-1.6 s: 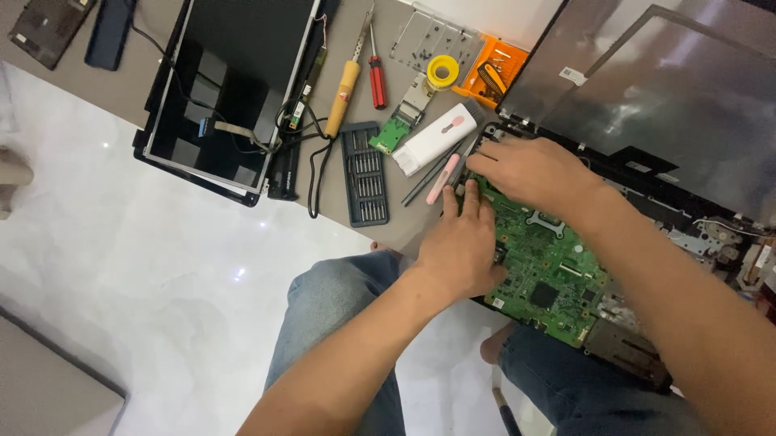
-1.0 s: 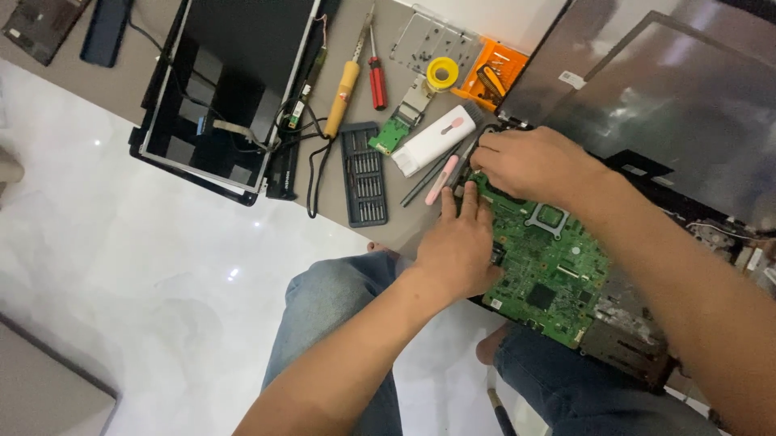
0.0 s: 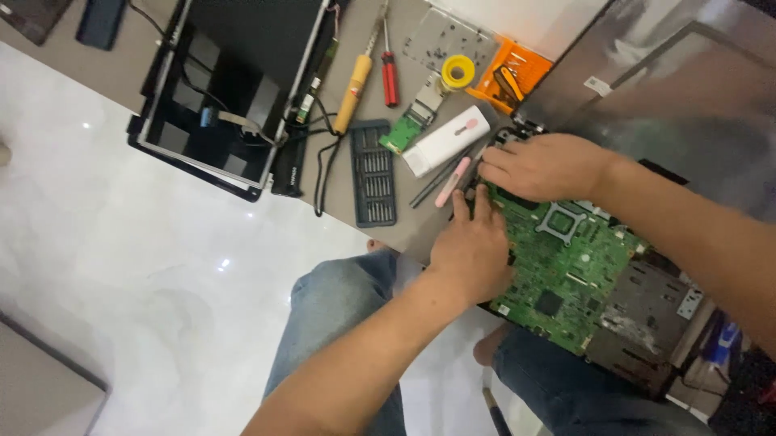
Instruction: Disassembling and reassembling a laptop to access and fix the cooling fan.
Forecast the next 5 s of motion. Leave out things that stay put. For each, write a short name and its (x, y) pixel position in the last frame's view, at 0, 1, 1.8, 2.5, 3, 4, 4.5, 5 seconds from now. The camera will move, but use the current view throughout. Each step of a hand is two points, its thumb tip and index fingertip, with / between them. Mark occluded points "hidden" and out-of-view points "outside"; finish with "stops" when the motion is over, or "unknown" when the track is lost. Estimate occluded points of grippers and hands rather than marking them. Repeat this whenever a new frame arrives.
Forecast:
small green circuit board with metal card slot: (415, 115) (431, 76) (479, 162) (446, 185) (453, 188) stops
thin black wire with white connector: hidden hidden hidden hidden hidden (594, 198) (579, 193) (557, 192)
left hand: (509, 270)/(485, 206) (422, 102)/(408, 85) (469, 185)/(442, 163) (444, 210)/(423, 197) (530, 194)/(516, 183) (562, 198)/(563, 184) (545, 188)/(543, 182) (563, 189)/(555, 184)
right hand: (494, 168)/(494, 164) (665, 263)/(679, 247) (654, 249)/(656, 239) (651, 214)/(651, 212) (667, 227)/(660, 222) (634, 222)/(624, 219) (610, 223)/(600, 218) (554, 204)/(545, 209)

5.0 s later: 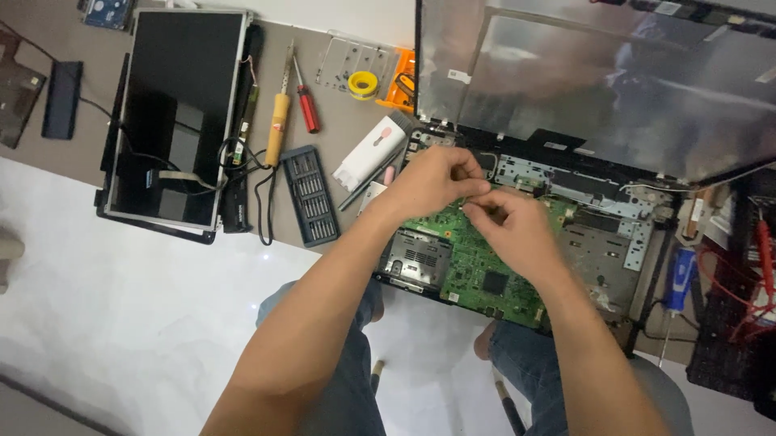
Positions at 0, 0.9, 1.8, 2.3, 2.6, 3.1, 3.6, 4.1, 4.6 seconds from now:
white rectangular case with pink mark: (370, 153) (370, 153) (370, 153) (370, 153) (370, 153) (370, 153) (373, 144) (386, 141) (383, 141)
left hand: (481, 189)/(476, 185) (467, 191)/(455, 202) (465, 198)/(461, 196) (465, 194)/(465, 191) (459, 199)/(453, 194) (375, 135)/(370, 139) (390, 173)/(372, 177) (396, 148)/(378, 157) (394, 158)/(377, 163)
right hand: (474, 205)/(472, 210) (479, 223)/(488, 217) (479, 221)/(486, 213) (478, 216)/(486, 212) (477, 217)/(486, 209) (484, 214)/(487, 211) (531, 213)/(534, 202) (600, 208)/(603, 203) (616, 229)/(618, 230)

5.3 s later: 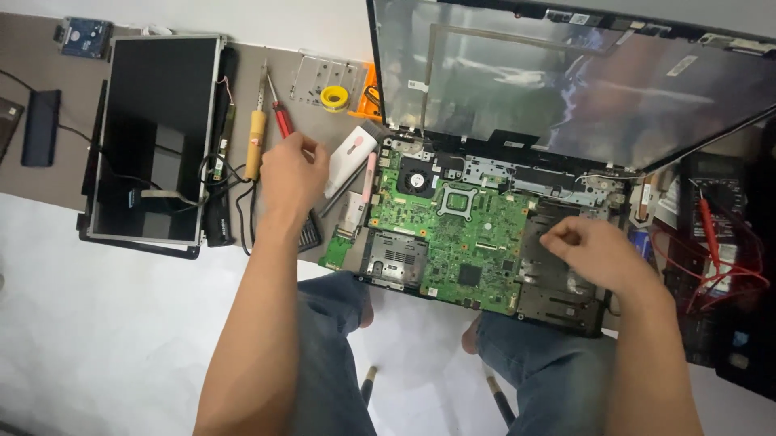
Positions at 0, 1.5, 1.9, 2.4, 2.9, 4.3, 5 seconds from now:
left hand: (317, 152)/(313, 156) (246, 201)/(242, 202) (250, 200)/(249, 206) (256, 200)/(254, 203) (204, 136)/(198, 138) (370, 202)/(363, 201) (370, 201)/(361, 200)
right hand: (550, 244)/(553, 245) (522, 243)/(539, 249) (523, 241)/(542, 251) (527, 243)/(537, 249) (526, 245)/(537, 253) (528, 236)/(537, 245) (534, 229)/(540, 238)

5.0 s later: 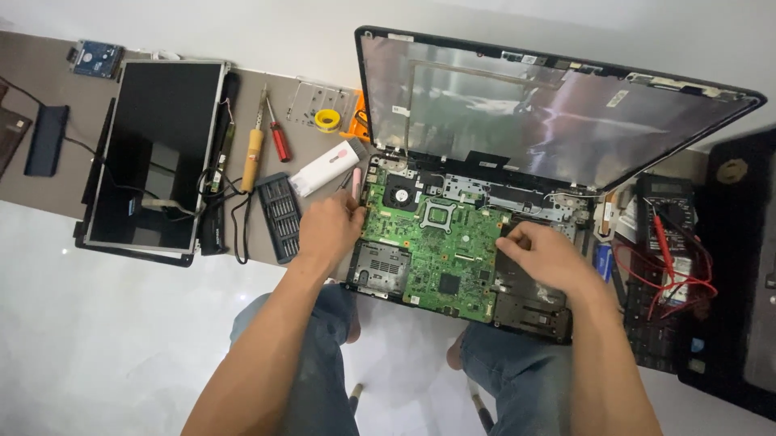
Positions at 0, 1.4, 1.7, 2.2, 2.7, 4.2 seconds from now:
left hand: (357, 213)/(349, 212) (356, 211)/(348, 215) (358, 215)/(352, 220) (327, 212)/(324, 212) (358, 183)/(355, 182) (353, 184)/(352, 182)
right hand: (504, 239)/(510, 249) (473, 195)/(469, 201) (471, 191)/(463, 193) (477, 203)/(465, 192) (538, 235)/(545, 204) (560, 287)/(564, 268)

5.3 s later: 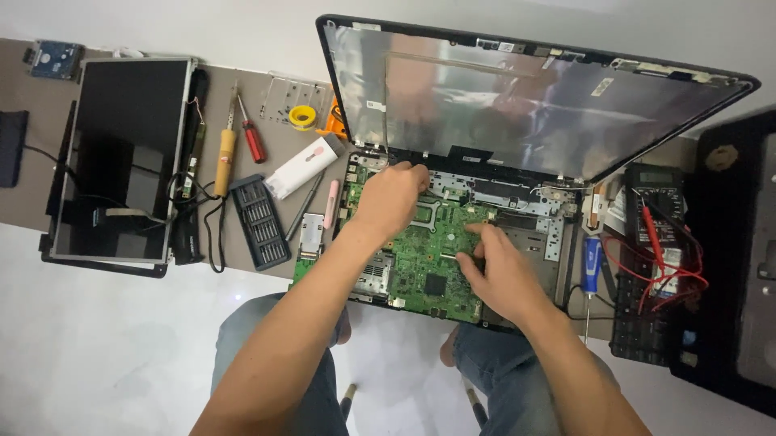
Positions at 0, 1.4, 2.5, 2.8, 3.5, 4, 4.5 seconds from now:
left hand: (415, 184)/(422, 184) (401, 194)/(403, 191) (410, 184)/(426, 183) (410, 188)/(426, 187) (416, 185)/(420, 189) stops
right hand: (466, 254)/(473, 230) (455, 189)/(451, 187) (453, 188)/(451, 186) (452, 189)/(450, 187) (450, 195)/(451, 188) stops

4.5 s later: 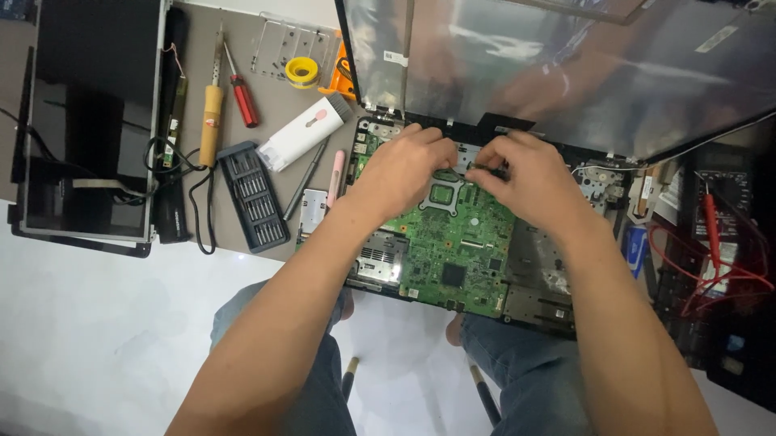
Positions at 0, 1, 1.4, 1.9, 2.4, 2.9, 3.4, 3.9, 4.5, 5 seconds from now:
left hand: (442, 157)/(447, 165) (438, 164)/(443, 167) (436, 161)/(439, 167) (436, 163)/(438, 166) (434, 166)/(436, 168) (433, 168)/(439, 171) stops
right hand: (479, 174)/(481, 162) (481, 174)/(481, 164) (478, 172)/(480, 160) (478, 171)/(481, 163) (479, 176)/(478, 164) (486, 170)/(481, 171) (472, 174)/(481, 179) (476, 182)/(484, 179) (486, 177)/(482, 169) (482, 179)/(484, 172)

